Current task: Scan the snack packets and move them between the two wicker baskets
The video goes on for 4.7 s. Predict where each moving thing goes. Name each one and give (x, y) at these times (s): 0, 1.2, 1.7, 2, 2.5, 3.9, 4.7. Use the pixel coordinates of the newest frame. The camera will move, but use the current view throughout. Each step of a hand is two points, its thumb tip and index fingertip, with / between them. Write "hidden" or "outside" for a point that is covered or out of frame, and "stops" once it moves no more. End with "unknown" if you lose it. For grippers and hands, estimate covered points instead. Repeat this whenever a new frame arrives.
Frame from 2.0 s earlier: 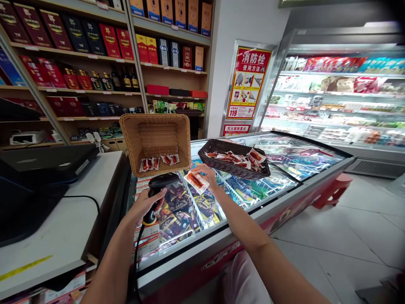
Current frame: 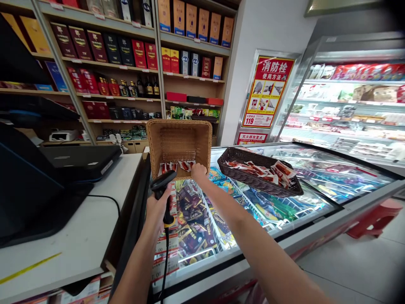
black handheld barcode scanner: (162, 186) (171, 187) (182, 189) (184, 190) (172, 186) (167, 184) (170, 185)
red and white snack packet: (191, 165) (199, 167) (211, 179) (211, 179) (235, 162) hidden hidden
red and white snack packet: (184, 166) (184, 166) (184, 166) (184, 166) (184, 166) hidden (198, 199)
left hand: (176, 185)/(169, 195) (185, 189)/(176, 198) (192, 195)/(182, 204) (195, 197)/(184, 205) (184, 187)/(175, 195) (179, 185)/(172, 195) (183, 186)/(175, 195)
right hand: (195, 170)/(193, 169) (209, 172)/(205, 172) (220, 180)/(221, 186) (220, 181)/(222, 186) (243, 166)/(241, 170) unknown

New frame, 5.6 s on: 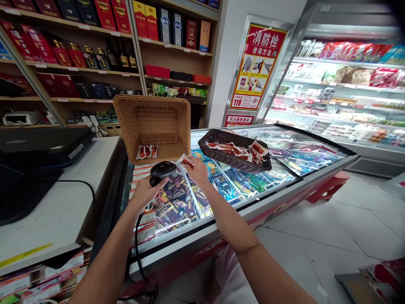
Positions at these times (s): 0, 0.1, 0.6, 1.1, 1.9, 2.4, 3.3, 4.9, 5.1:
black handheld barcode scanner: (161, 172) (161, 172) (163, 172) (108, 170) (122, 168) (152, 169) (157, 168) hidden (131, 167)
red and white snack packet: (154, 151) (154, 151) (154, 151) (154, 151) (161, 150) (185, 158) (184, 157) hidden hidden
red and white snack packet: (147, 152) (147, 152) (147, 152) (147, 152) (147, 152) (147, 152) (147, 152) (152, 155) (174, 158)
left hand: (171, 182)/(161, 187) (172, 182)/(161, 187) (171, 182)/(160, 188) (122, 164)/(121, 174) (136, 166)/(132, 176) (163, 173)/(154, 181) (167, 176)/(157, 184) unknown
right hand: (187, 165)/(186, 158) (188, 165)/(187, 158) (194, 160)/(194, 151) (204, 140)/(205, 136) (166, 155)/(167, 152) (193, 159)/(193, 163) (193, 159)/(192, 161) (164, 156)/(163, 159) (183, 158)/(182, 162)

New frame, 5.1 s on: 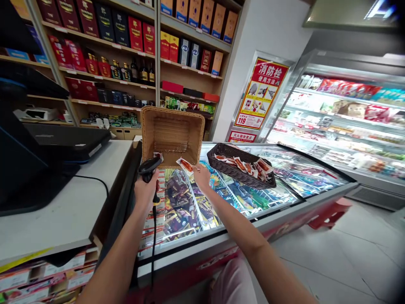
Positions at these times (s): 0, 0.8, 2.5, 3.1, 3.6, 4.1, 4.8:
black handheld barcode scanner: (149, 168) (175, 176) (133, 170) (150, 171) (163, 171) (178, 175) (181, 178)
red and white snack packet: (185, 165) (200, 169) hidden hidden hidden hidden hidden
red and white snack packet: (158, 157) (158, 157) (158, 157) (157, 155) (200, 171) (207, 169) (206, 170)
left hand: (160, 170)/(156, 178) (184, 182)/(174, 191) (146, 168)/(142, 176) unknown
right hand: (194, 166)/(192, 170) (209, 169)/(206, 173) (187, 169)/(184, 170) (160, 161)/(163, 156) (200, 173)/(203, 169) (205, 172)/(207, 167) (205, 172)/(207, 168)

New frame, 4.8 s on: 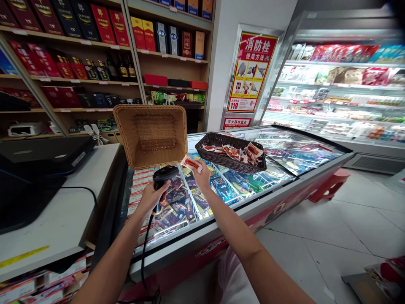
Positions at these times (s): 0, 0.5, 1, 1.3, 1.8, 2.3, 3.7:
black handheld barcode scanner: (163, 177) (161, 175) (150, 173) (149, 174) (143, 174) (146, 174) (154, 173)
tan wicker basket: (153, 135) (153, 135) (153, 135) (153, 135) (153, 135) (152, 137) (310, 140)
red and white snack packet: (192, 164) (208, 154) (222, 147) (221, 149) (221, 149) (221, 149) hidden
left hand: (173, 182)/(164, 191) (172, 179)/(164, 190) (160, 174)/(156, 184) (159, 174)/(155, 183) (154, 172)/(152, 183) (156, 173)/(153, 184) (163, 177)/(160, 179)
right hand: (192, 166)/(194, 161) (207, 160)/(210, 155) (225, 150)/(226, 147) (222, 151)/(225, 146) (184, 148)/(188, 141) (182, 154)/(181, 152) (284, 158)/(297, 158)

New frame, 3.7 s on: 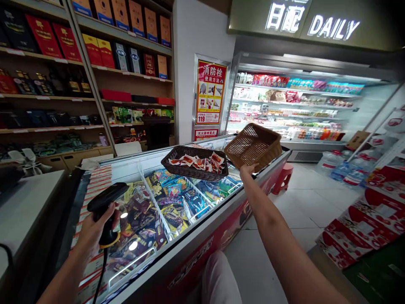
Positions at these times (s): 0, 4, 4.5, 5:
black handheld barcode scanner: (106, 203) (88, 205) (84, 205) (81, 206)
tan wicker basket: (254, 148) (195, 147) stops
dark brown wicker basket: (196, 163) (196, 163) (196, 163) (120, 179)
left hand: (118, 206)/(116, 208) (102, 202)/(101, 209) (97, 201)/(96, 210) (95, 202)/(96, 210)
right hand: (242, 164)/(252, 163) (211, 161)/(212, 157) (199, 161)/(205, 155) (154, 174)/(159, 169)

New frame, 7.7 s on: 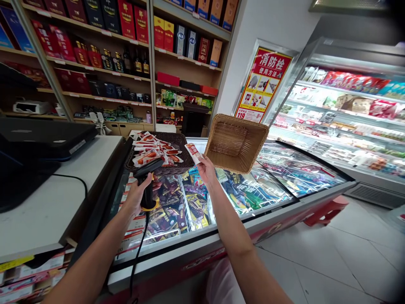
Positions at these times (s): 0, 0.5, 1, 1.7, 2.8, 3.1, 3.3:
black handheld barcode scanner: (147, 174) (146, 175) (161, 162) (160, 160) (167, 165) (161, 163) (146, 160)
red and white snack packet: (194, 153) (204, 153) (198, 152) (196, 156) (218, 163) (214, 162) (212, 162)
left hand: (154, 174)/(154, 178) (153, 172)/(153, 179) (171, 160)/(165, 170) (170, 167)/(164, 175) (175, 170)/(169, 181) (171, 167)/(165, 177) (158, 161)/(153, 170)
right hand: (199, 158)/(202, 155) (210, 156)/(208, 153) (209, 150)/(207, 150) (201, 156)/(202, 156) (221, 161)/(220, 164) unknown

